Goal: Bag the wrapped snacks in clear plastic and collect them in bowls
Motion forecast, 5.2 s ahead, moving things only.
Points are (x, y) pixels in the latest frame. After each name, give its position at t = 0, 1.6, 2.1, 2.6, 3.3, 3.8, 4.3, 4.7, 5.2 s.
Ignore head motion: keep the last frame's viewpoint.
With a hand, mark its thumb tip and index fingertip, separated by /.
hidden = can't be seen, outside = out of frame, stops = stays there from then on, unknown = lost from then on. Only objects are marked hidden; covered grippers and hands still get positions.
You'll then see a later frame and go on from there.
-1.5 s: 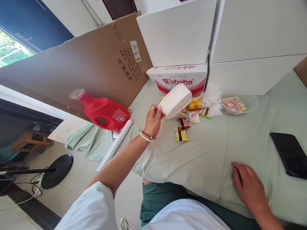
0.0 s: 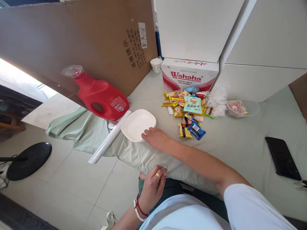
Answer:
clear plastic sheet: (217, 99) (217, 99) (217, 99) (211, 99) (203, 151) (201, 155) (202, 157) (193, 156) (193, 160)
crumpled clear plastic bag: (219, 111) hidden (220, 116) stops
left hand: (164, 172)/(167, 174) outside unknown
right hand: (148, 139)/(144, 138) (226, 114)/(223, 110) (229, 119)/(223, 116) (213, 102)/(211, 102) (213, 160)/(211, 159) (206, 151)/(204, 153) (206, 149)/(204, 151) (217, 152)/(215, 154) (219, 159)/(217, 160)

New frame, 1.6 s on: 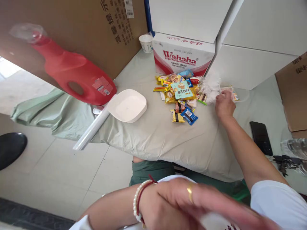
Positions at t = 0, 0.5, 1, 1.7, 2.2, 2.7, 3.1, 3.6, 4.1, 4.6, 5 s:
clear plastic sheet: (210, 86) (210, 86) (205, 84) (194, 134) (192, 138) (192, 140) (184, 140) (184, 143) (186, 143) (185, 143) (182, 143)
right hand: (217, 100)/(215, 97) (219, 105)/(214, 102) (206, 86)/(204, 87) (203, 141)/(201, 141) (196, 134)/(195, 136) (196, 132)/(195, 134) (206, 135)/(204, 137) (208, 141)/(206, 143) (212, 142)/(210, 145) (207, 159)/(205, 148) (214, 118)/(214, 120)

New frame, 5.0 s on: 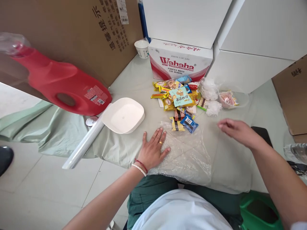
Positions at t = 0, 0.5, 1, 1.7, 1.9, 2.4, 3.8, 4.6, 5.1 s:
pink wafer snack packet: (171, 84) (167, 84) (179, 78) (222, 139) (223, 139) (222, 140) (182, 152) (180, 154) (190, 149)
left hand: (169, 148)/(168, 133) (169, 148)/(167, 133) (169, 148)/(166, 133) (168, 147)/(166, 132) (169, 147)/(166, 133) (168, 147)/(167, 133) (165, 147)/(165, 133) (162, 149)/(161, 135) (162, 149)/(162, 135)
right hand: (216, 126)/(216, 127) (165, 86)/(168, 83) (177, 79)/(180, 74) (234, 140)/(237, 136) (230, 146)/(228, 136) (222, 141)/(226, 142) (188, 146)/(187, 147) (182, 159)/(178, 148) (195, 152)/(191, 144)

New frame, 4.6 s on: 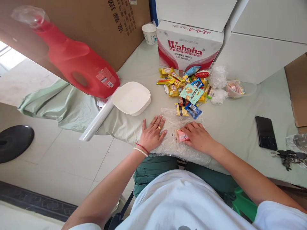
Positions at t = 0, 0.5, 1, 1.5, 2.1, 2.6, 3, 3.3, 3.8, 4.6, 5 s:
pink wafer snack packet: (182, 135) (192, 131) (189, 127) (188, 127) (202, 129) (179, 130) (175, 130) (178, 134) (182, 132) stops
clear plastic sheet: (181, 137) (181, 137) (181, 137) (181, 137) (181, 137) (181, 137) (181, 137) (181, 137) (179, 139) (178, 128) (182, 128)
left hand: (165, 131)/(165, 119) (166, 131)/(166, 119) (166, 131)/(166, 119) (166, 131)/(166, 119) (166, 131)/(166, 119) (166, 131)/(166, 119) (166, 131)/(166, 119) (166, 131)/(166, 119) (155, 143)/(165, 135) (142, 122)/(140, 119) (179, 142)/(181, 130)
right hand: (184, 141)/(181, 131) (197, 134)/(194, 128) (198, 125)/(199, 123) (191, 132)/(190, 125) (206, 136)/(203, 129) (180, 134)/(180, 126) (175, 136)/(176, 125) (181, 139)/(177, 130) (192, 151)/(191, 140) (207, 127)/(205, 127) (206, 127)/(204, 129)

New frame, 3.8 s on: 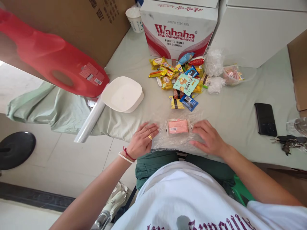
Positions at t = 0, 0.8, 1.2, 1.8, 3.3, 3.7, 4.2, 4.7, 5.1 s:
clear plastic sheet: (176, 133) (177, 124) (180, 126) (190, 128) (185, 126) (199, 127) (195, 130) (180, 125) (182, 121)
left hand: (151, 139)/(162, 130) (135, 119)/(133, 116) (175, 136)/(176, 124) (167, 123)/(165, 125) (163, 124)/(159, 125) (187, 137)/(188, 132) (182, 141)/(187, 130) (182, 143)/(185, 137) (158, 144)/(163, 142)
right hand: (189, 144)/(188, 133) (204, 118)/(202, 118) (202, 119)/(201, 121) (206, 123)/(207, 125) (185, 136)/(173, 135) (187, 143)/(181, 139) (203, 131)/(205, 128) (183, 126)/(180, 125) (172, 132)/(172, 121)

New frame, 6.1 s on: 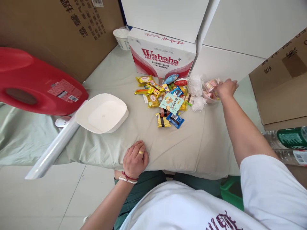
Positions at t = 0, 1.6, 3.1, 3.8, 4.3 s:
crumpled clear plastic bag: (199, 103) (199, 103) (193, 118) (184, 149) (176, 151)
crumpled clear plastic wad: (195, 85) (203, 82) (200, 85) stops
left hand: (144, 151)/(148, 147) (143, 150)/(147, 148) (170, 152)/(172, 151) (178, 148)/(176, 148) (172, 147)/(172, 147)
right hand: (225, 79)/(223, 80) (212, 81)/(213, 83) (205, 122)/(203, 121) (182, 160)/(179, 157) (184, 149)/(180, 152)

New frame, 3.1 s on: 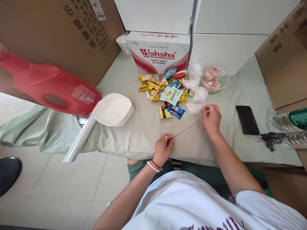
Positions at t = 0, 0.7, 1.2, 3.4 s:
crumpled clear plastic bag: (194, 107) (185, 136) (178, 138) (141, 131)
left hand: (172, 140)/(174, 139) (178, 135)/(178, 135) (173, 134)/(173, 135) (133, 129)/(134, 129)
right hand: (204, 109)/(203, 108) (182, 145)/(181, 143) (183, 134)/(181, 139) (241, 97)/(245, 93)

